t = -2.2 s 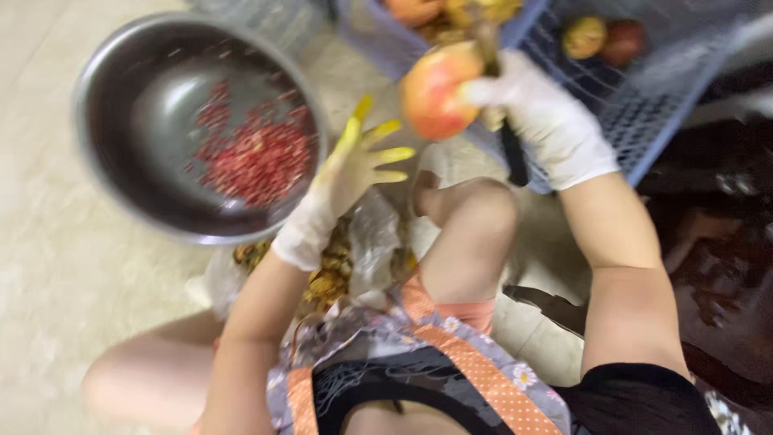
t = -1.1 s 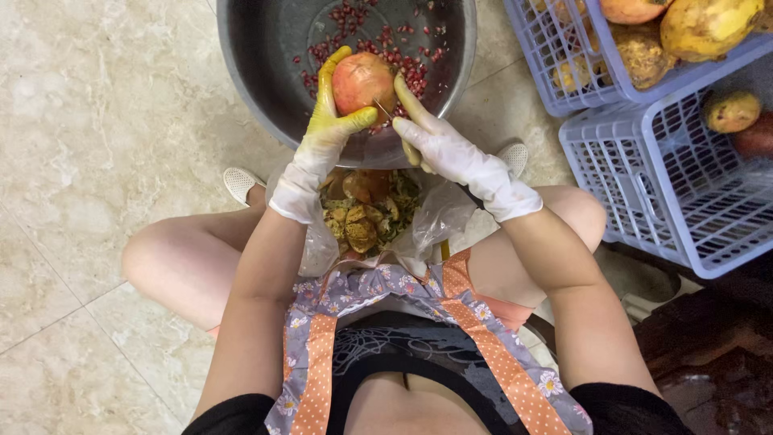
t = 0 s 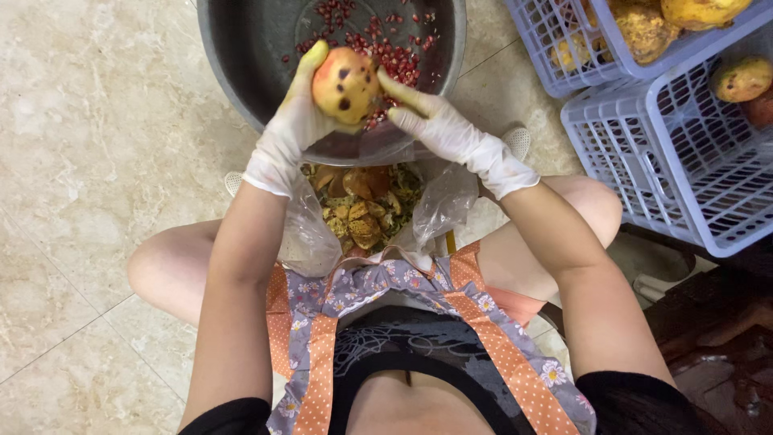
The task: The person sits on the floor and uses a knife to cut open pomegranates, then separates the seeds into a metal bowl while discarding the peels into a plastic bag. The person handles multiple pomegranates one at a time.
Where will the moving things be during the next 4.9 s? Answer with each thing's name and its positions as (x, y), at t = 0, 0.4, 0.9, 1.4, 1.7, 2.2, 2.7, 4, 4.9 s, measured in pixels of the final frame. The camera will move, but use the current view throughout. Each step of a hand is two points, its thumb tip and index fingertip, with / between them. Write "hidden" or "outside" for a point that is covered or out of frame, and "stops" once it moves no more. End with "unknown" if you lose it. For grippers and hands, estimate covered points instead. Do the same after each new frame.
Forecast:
red-yellow spotted pomegranate: (345, 86) (343, 72) (352, 89) (345, 96) (350, 105) (348, 114) (361, 103) (311, 100) (311, 100)
black-handled knife: (391, 101) (430, 124) (399, 99) (391, 115) (394, 113) (391, 119) (410, 135) (424, 131) (433, 142)
pomegranate rind cap: hidden hidden hidden hidden hidden hidden (364, 57) (386, 52) (385, 78)
left hand: (311, 45)/(357, 62) (354, 83)/(323, 33) (310, 57)/(361, 70) (328, 79)/(342, 61) (321, 68)/(358, 81) (321, 72)/(370, 98) (339, 79)/(360, 79) (380, 64)/(371, 49) (368, 55)/(371, 42)
right hand: (389, 117)/(380, 70) (395, 99)/(384, 59) (393, 119)/(383, 66) (390, 130)/(374, 75) (393, 126)/(376, 79) (392, 129)/(374, 87) (393, 80)/(382, 77) (414, 67)/(409, 100) (406, 81)/(390, 94)

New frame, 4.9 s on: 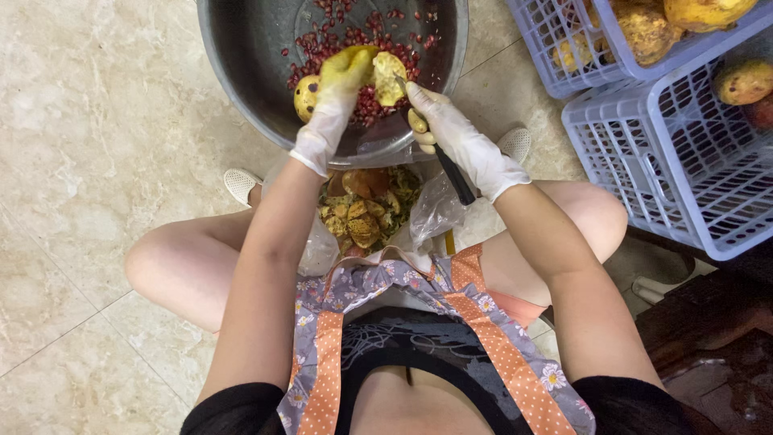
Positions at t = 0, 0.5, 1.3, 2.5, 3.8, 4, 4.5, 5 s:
red-yellow spotted pomegranate: (310, 98) (312, 99) (355, 70) (354, 63) (365, 59) (364, 69) (365, 78) (363, 52)
black-handled knife: (435, 143) (414, 198) (418, 156) (422, 142) (421, 151) (422, 141) (426, 145) (421, 153)
pomegranate rind cap: (388, 79) (353, 184) hidden hidden hidden hidden hidden hidden
left hand: (370, 54)/(373, 41) (332, 100)/(308, 74) (353, 58)/(340, 41) (358, 56)/(341, 32) (366, 54)/(342, 35) (351, 56)/(347, 41) (329, 43)/(375, 60) (342, 45)/(340, 29)
right hand: (409, 81)/(393, 94) (385, 194)/(365, 177) (389, 109)/(385, 80) (383, 108)/(388, 57) (388, 104)/(394, 63) (388, 110)/(398, 57) (388, 123)/(395, 68) (389, 105)/(383, 73)

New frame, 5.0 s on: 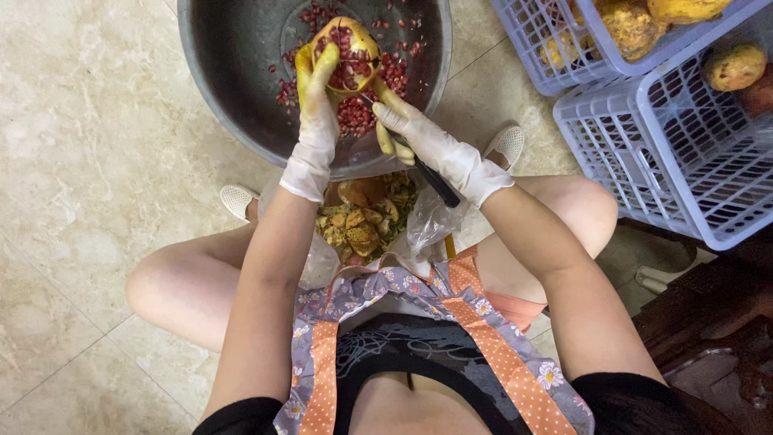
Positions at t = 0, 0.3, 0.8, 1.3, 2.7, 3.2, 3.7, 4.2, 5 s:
red-yellow spotted pomegranate: (345, 56) (344, 64) (345, 75) (342, 58) (355, 84) (350, 86) (357, 89) (348, 90) (352, 54)
black-handled knife: (411, 152) (410, 149) (398, 124) (409, 153) (409, 137) (407, 113) (409, 126) (413, 129) (383, 98)
left hand: (325, 50)/(324, 34) (326, 54)/(336, 36) (318, 51)/(344, 54) (324, 47)/(328, 36) (334, 60)/(340, 58) (347, 64)/(350, 60) (350, 62)/(353, 63) (325, 53)/(341, 55) (338, 59)/(347, 61)
right hand: (376, 106)/(369, 75) (378, 103)/(374, 70) (375, 123)/(378, 69) (369, 109)/(370, 73) (361, 66)/(370, 65) (352, 90)/(367, 65) (357, 83)/(368, 68) (362, 95)/(370, 61) (376, 134)/(369, 96)

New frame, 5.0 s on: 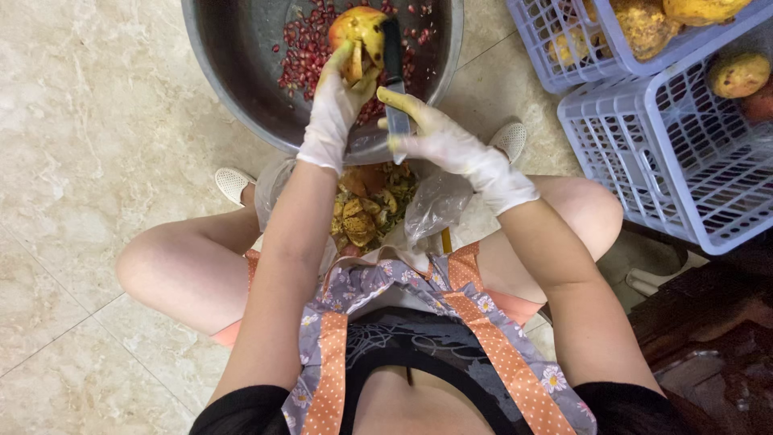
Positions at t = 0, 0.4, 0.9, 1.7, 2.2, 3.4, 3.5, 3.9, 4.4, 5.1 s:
red-yellow spotted pomegranate: (360, 41) (380, 38) (384, 34) (380, 49) (380, 44) (378, 47) (372, 57) (374, 39) (376, 36) (377, 43)
black-handled knife: (395, 88) (386, 107) (400, 99) (399, 105) (399, 90) (399, 105) (390, 104) (409, 78) (411, 77) (419, 74)
left hand: (346, 46)/(354, 48) (357, 52)/(369, 49) (363, 45)/(375, 41) (365, 59)/(380, 52) (365, 54)/(373, 54) (365, 51)/(382, 46) (362, 48)/(381, 42) (362, 48)/(381, 41) (361, 44)/(383, 43) (371, 59)/(384, 48)
right hand: (386, 125)/(380, 85) (394, 134)/(385, 135) (403, 123)/(395, 129) (406, 132)/(398, 136) (403, 125)/(393, 128) (403, 128)/(400, 125) (398, 129)/(393, 131) (407, 123)/(406, 115) (412, 121)/(410, 113) (423, 112)/(416, 104)

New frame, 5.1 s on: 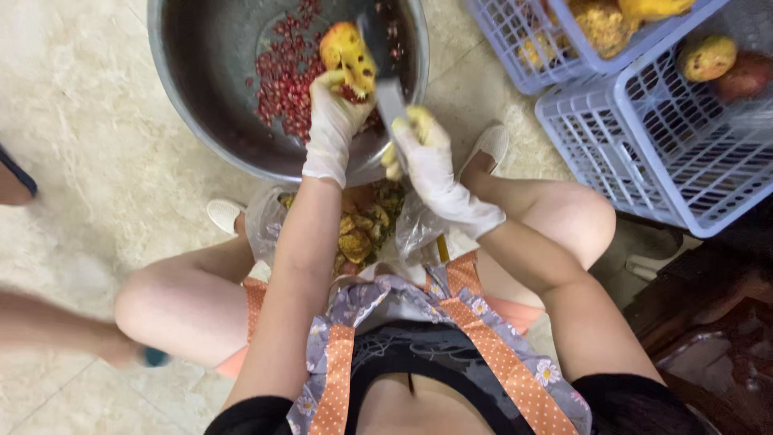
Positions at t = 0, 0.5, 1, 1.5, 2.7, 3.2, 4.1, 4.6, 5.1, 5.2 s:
red-yellow spotted pomegranate: (348, 58) (344, 75) (337, 67) (337, 69) (352, 54) (348, 59) (352, 56) (351, 65) (332, 60) (328, 66)
black-handled knife: (388, 85) (384, 78) (380, 94) (366, 112) (380, 88) (373, 93) (371, 109) (374, 105) (378, 89) (376, 92)
left hand: (344, 74)/(356, 61) (336, 74)/(344, 63) (335, 84)/(336, 64) (322, 61)/(344, 50) (329, 60)/(345, 50) (330, 62)/(348, 53) (339, 72)/(352, 56) (331, 61)/(349, 53) (317, 68)/(333, 46) (323, 84)/(336, 59)
right hand: (396, 121)/(389, 113) (395, 117)/(390, 103) (390, 118)/(378, 123) (376, 142)/(369, 149) (377, 140)/(374, 128) (374, 144)/(371, 134) (383, 138)/(378, 133) (385, 136)/(381, 137) (389, 120)/(381, 126) (389, 118)/(379, 122)

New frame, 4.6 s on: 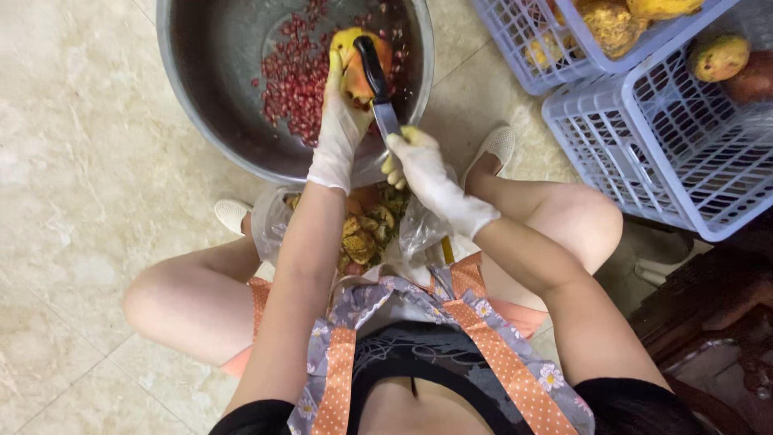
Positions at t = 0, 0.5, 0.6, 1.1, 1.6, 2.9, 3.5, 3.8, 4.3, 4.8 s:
red-yellow spotted pomegranate: (360, 64) (341, 58) (337, 64) (336, 71) (336, 58) (347, 55) (343, 67) (340, 53) (331, 60) (338, 62)
black-handled knife: (382, 104) (386, 88) (385, 91) (367, 106) (375, 94) (370, 109) (372, 119) (392, 90) (376, 78) (364, 104)
left hand: (340, 60)/(358, 51) (326, 66)/(342, 44) (332, 83)/(345, 58) (324, 72)/(338, 66) (331, 65)/(344, 57) (338, 76)/(351, 69) (327, 66)/(344, 66) (327, 78)/(340, 59) (323, 70)/(339, 59) (329, 63)/(343, 58)
right hand: (393, 135)/(388, 136) (397, 119)/(389, 125) (397, 117)/(387, 121) (377, 148)/(372, 155) (380, 141)/(379, 145) (382, 143)/(378, 152) (386, 135)/(380, 130) (402, 116)/(392, 114) (386, 126)/(379, 117) (379, 139)/(372, 134)

